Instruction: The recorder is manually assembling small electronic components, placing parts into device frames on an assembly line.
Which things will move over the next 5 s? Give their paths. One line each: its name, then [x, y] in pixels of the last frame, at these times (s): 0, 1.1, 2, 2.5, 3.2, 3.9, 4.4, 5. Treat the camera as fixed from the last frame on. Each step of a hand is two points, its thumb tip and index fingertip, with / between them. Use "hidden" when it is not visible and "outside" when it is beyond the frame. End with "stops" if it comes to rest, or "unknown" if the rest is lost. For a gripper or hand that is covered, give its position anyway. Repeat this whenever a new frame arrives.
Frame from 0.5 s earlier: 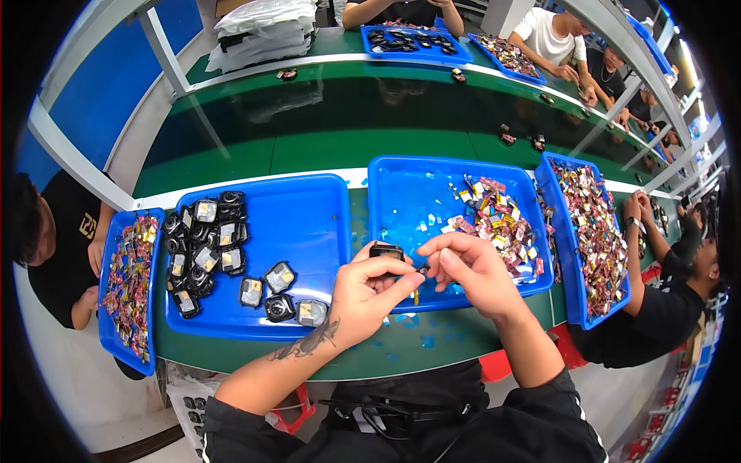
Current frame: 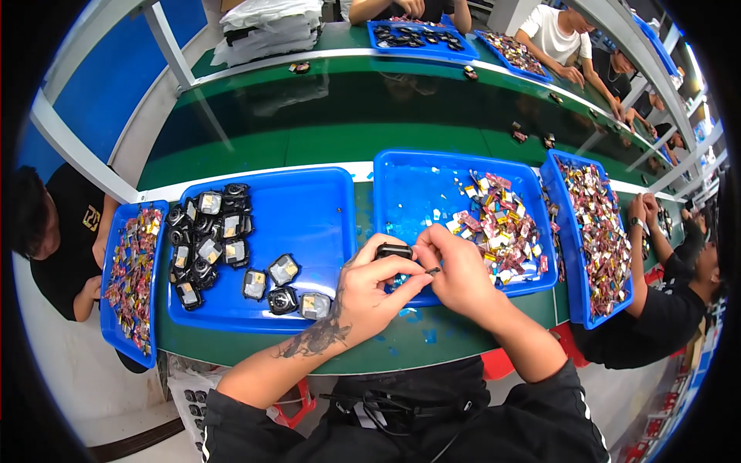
black watch case: [394, 252] [272, 303] [404, 230] [406, 235] [414, 238] [410, 249] stops
small pink circuit board: [431, 272] hidden [404, 259] [405, 266] [424, 263] [429, 265] [425, 267] [411, 261]
left hand: [422, 280]/[421, 272] [420, 246]/[421, 214] [405, 258]/[411, 221] [404, 260]/[411, 226] [400, 265]/[418, 240] [412, 271]/[422, 253] [416, 274]/[424, 254] [415, 277]/[421, 241]
right hand: [421, 253]/[418, 249] [442, 246]/[432, 234] [417, 249]/[416, 242] [420, 252]/[425, 248] [439, 265]/[438, 255] [440, 261]/[443, 257] [433, 268]/[447, 249] [426, 262]/[444, 240]

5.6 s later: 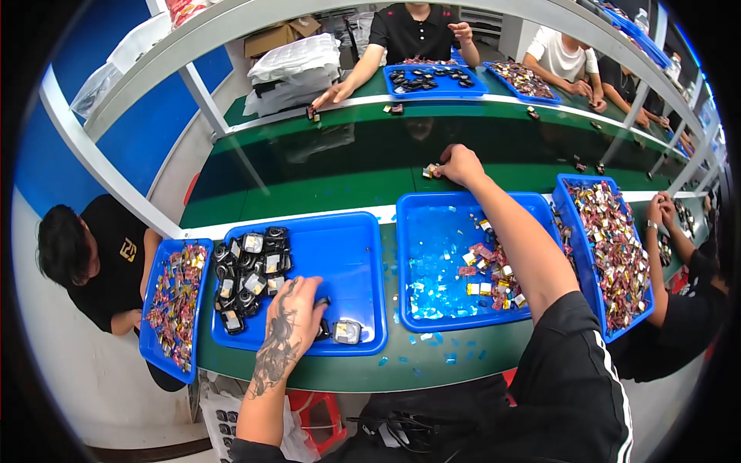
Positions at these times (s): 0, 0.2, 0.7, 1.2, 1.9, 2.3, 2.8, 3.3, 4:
black watch case: [317, 303] [334, 281] [397, 244] [412, 263] [414, 273] [414, 275] [428, 266] stops
small pink circuit board: hidden hidden hidden [457, 276] [435, 286] [432, 298] [432, 285] [440, 285] [434, 298]
left hand: [324, 305]/[318, 290] [336, 272]/[333, 265] [407, 252]/[409, 227] [437, 292]/[443, 274] [434, 296]/[431, 288] [434, 287]/[438, 290] [424, 274]/[433, 251] [427, 280]/[433, 249] [429, 282]/[435, 251]
right hand: [435, 174]/[445, 158] [459, 162]/[460, 157] [488, 275]/[492, 268] [469, 269]/[463, 261] [444, 282]/[447, 276] [447, 280]/[439, 267] [440, 283]/[443, 275] [445, 287]/[446, 279] [440, 278]/[441, 271]

